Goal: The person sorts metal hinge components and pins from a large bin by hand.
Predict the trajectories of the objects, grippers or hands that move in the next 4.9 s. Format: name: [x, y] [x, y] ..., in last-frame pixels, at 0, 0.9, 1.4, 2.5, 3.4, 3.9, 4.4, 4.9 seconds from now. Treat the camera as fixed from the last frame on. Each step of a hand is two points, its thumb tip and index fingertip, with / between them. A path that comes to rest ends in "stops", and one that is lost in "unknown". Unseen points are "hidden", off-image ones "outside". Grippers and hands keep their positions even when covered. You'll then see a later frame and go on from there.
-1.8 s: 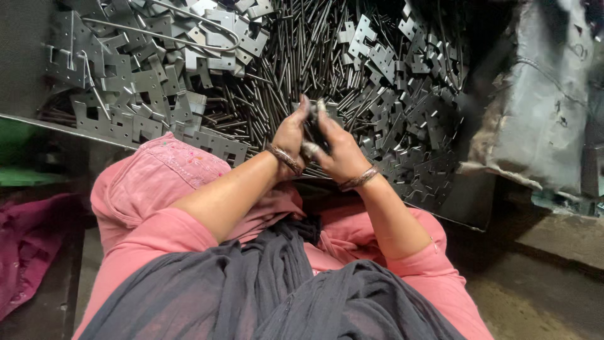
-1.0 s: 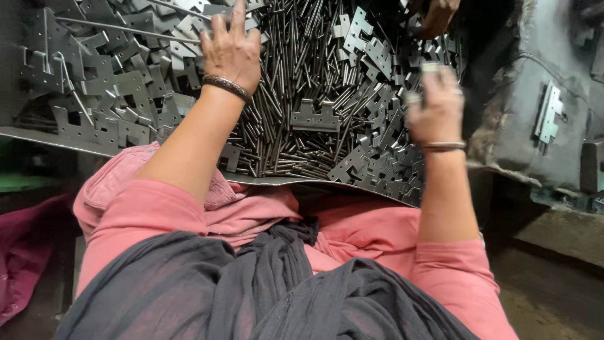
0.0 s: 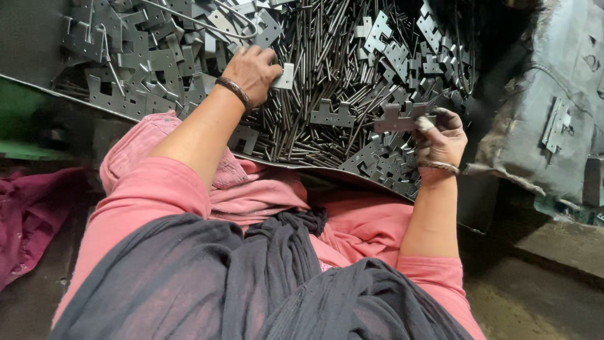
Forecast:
wide notched hinge leaf: [277, 76] [342, 118] [578, 114] [568, 124] hidden hidden hidden hidden
narrow notched hinge leaf: [401, 118] [349, 127] [575, 117] [564, 125] hidden hidden hidden hidden
wide notched hinge leaf: [243, 140] [248, 137] [251, 135] [309, 51] [341, 127] outside [573, 131] [573, 131]
narrow notched hinge leaf: hidden hidden hidden [470, 115] [347, 130] [602, 104] [568, 131] [568, 131]
wide notched hinge leaf: hidden hidden hidden hidden hidden [241, 119] [326, 102] [318, 80]
left hand: [265, 78]/[269, 77] [357, 115]/[347, 100] [239, 130]/[247, 120] [287, 61]/[263, 3] [337, 85]/[350, 112] [224, 100]/[221, 88] [315, 91]/[319, 93] [309, 90]/[313, 78]
right hand: [423, 120]/[438, 111] [353, 142]/[354, 114] [571, 134]/[595, 114] [472, 109]/[468, 108] [335, 142]/[346, 109] [585, 123]/outside [393, 127]/[414, 129] [402, 140]/[397, 124]

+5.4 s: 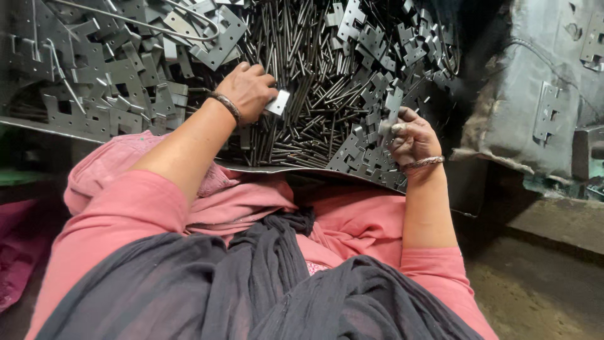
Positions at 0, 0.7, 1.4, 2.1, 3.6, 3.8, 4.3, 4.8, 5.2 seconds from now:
wide notched hinge leaf: [275, 101] [319, 122] [559, 102] hidden hidden hidden hidden hidden hidden
narrow notched hinge leaf: [392, 113] [328, 127] [554, 102] hidden hidden hidden hidden hidden hidden
wide notched hinge leaf: hidden [232, 132] [256, 129] [284, 104] [558, 94] [560, 101] [560, 101] hidden hidden
narrow notched hinge leaf: hidden hidden hidden [366, 143] [554, 96] [555, 101] [555, 101] hidden hidden
wide notched hinge leaf: hidden hidden hidden hidden [265, 46] [296, 51] [275, 46] [285, 121] [265, 82]
narrow notched hinge leaf: hidden hidden hidden hidden hidden hidden [385, 87] [395, 123] [390, 115]
left hand: [261, 107]/[267, 98] [324, 103]/[318, 105] [244, 115]/[242, 116] [274, 117]/[270, 103] [273, 83]/[258, 52] [298, 56]/[288, 51] [289, 71]/[293, 37] [276, 118]/[278, 117] [257, 51]/[275, 55]
right hand: [397, 127]/[390, 106] [333, 139]/[335, 107] [423, 120]/[429, 96] [371, 151]/[362, 141] [525, 96]/[554, 69] [371, 111]/[386, 84] [379, 114]/[384, 92] [414, 118]/[420, 101] [393, 125]/[397, 102]

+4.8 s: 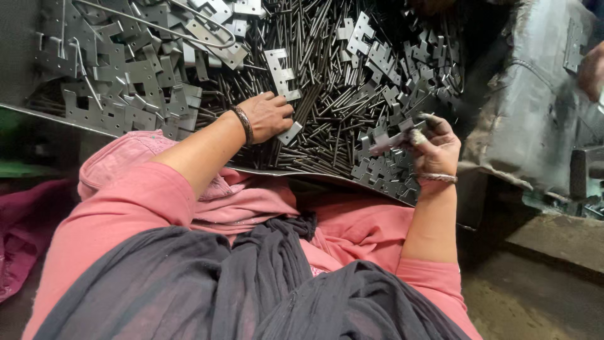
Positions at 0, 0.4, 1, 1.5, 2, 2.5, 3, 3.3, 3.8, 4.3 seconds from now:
wide notched hinge leaf: [287, 130] [270, 92] [421, 105] [543, 125] [543, 125] [543, 125] hidden hidden hidden hidden
narrow notched hinge leaf: [394, 138] [389, 129] [416, 110] [539, 125] [539, 125] [539, 125] hidden hidden hidden hidden
wide notched hinge leaf: [282, 74] [282, 74] [301, 63] [323, 89] [303, 62] [277, 141] [265, 146] [271, 87] [304, 124] [583, 96]
narrow notched hinge leaf: hidden hidden hidden hidden hidden [362, 105] [352, 152] [350, 151] [315, 134] [572, 98]
narrow notched hinge leaf: hidden hidden hidden hidden hidden [336, 115] [313, 124] stops
left hand: [280, 128]/[281, 126] [264, 63]/[282, 68] [316, 100]/[308, 68] [302, 99]/[299, 58] [282, 55]/[299, 32] [264, 133]/[263, 135] [241, 146]/[257, 142] [289, 95]/[292, 103] [321, 101]/[331, 121] [204, 104]/[168, 73]
right hand: [413, 134]/[419, 118] [393, 139]/[398, 118] [429, 129]/[430, 105] [491, 118]/[505, 100] [371, 145]/[392, 131] [362, 125]/[366, 112] [360, 157]/[357, 137] [361, 159]/[356, 138] [314, 145]/[316, 115] [554, 120]/[579, 99]

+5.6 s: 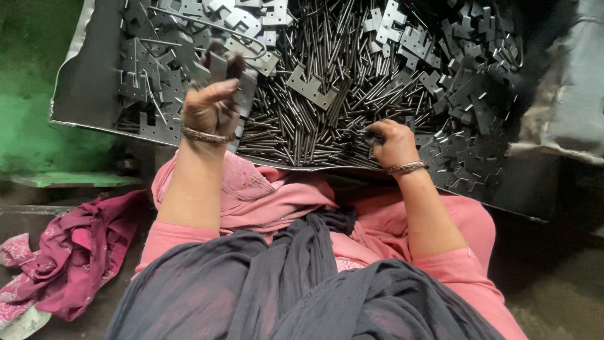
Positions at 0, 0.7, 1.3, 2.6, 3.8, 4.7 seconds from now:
wide notched hinge leaf: [231, 80] [271, 95] [341, 118] outside outside hidden
narrow notched hinge leaf: [374, 138] [405, 119] [351, 126] outside outside hidden
wide notched hinge leaf: hidden hidden hidden [273, 102] [298, 121] [333, 140]
narrow notched hinge leaf: hidden hidden hidden [385, 87] [378, 129] [341, 147]
left hand: [230, 84]/[219, 50] [284, 94]/[287, 94] [352, 129]/[349, 113] [273, 104]/[274, 100] [289, 116]/[291, 114] [337, 113]/[350, 119]
right hand: [374, 141]/[368, 128] [420, 108]/[419, 101] [350, 142]/[344, 111] [388, 105]/[383, 79] [378, 138]/[379, 121] [339, 160]/[335, 127]

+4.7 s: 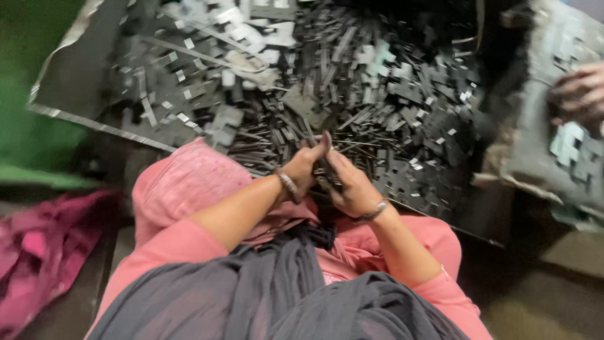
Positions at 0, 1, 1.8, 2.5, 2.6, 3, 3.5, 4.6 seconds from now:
wide notched hinge leaf: [319, 161] [537, 125] [537, 125] hidden hidden hidden hidden hidden
narrow notched hinge leaf: [327, 168] [531, 124] [531, 124] hidden hidden hidden hidden hidden
wide notched hinge leaf: hidden [245, 137] [322, 123] [257, 61] [254, 74] [286, 126] [325, 141] [553, 134]
narrow notched hinge leaf: hidden hidden [389, 146] [373, 140] [362, 142] [387, 129] [332, 144] [547, 135]
narrow notched hinge leaf: hidden hidden [321, 114] [321, 114] [321, 114] [321, 114] hidden [326, 127]
left hand: [327, 136]/[338, 142] [244, 158]/[224, 124] [287, 134]/[291, 128] [258, 110]/[252, 70] [266, 120]/[268, 72] [274, 135]/[282, 129] [304, 132]/[320, 134] [251, 94]/[262, 85]
right hand: [328, 180]/[327, 150] [470, 124]/[482, 99] [383, 169]/[388, 140] [376, 158]/[382, 127] [377, 157]/[378, 135] [416, 144]/[410, 143] [314, 178]/[317, 150] [339, 135]/[331, 105]

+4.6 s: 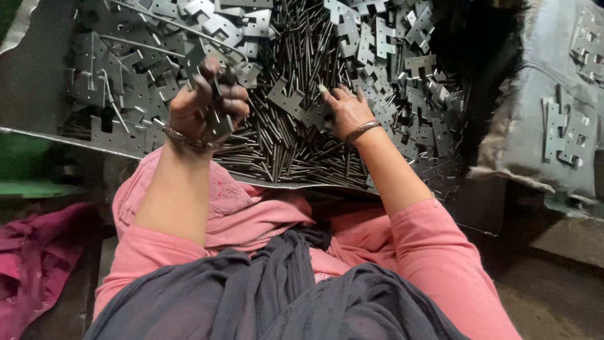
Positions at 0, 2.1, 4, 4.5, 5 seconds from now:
wide notched hinge leaf: [210, 94] outside hidden hidden hidden
narrow notched hinge leaf: [319, 113] outside hidden hidden hidden
assembled steel hinge: hidden hidden [324, 144] [465, 105] [580, 85]
left hand: [232, 84]/[244, 73] [293, 118]/[268, 89] [309, 114]/[327, 113] [221, 127]/[185, 105] [218, 141]/[182, 109]
right hand: [333, 122]/[324, 89] [592, 115]/outside [337, 155]/[340, 131] [469, 125]/[486, 97] [542, 101]/[571, 67]

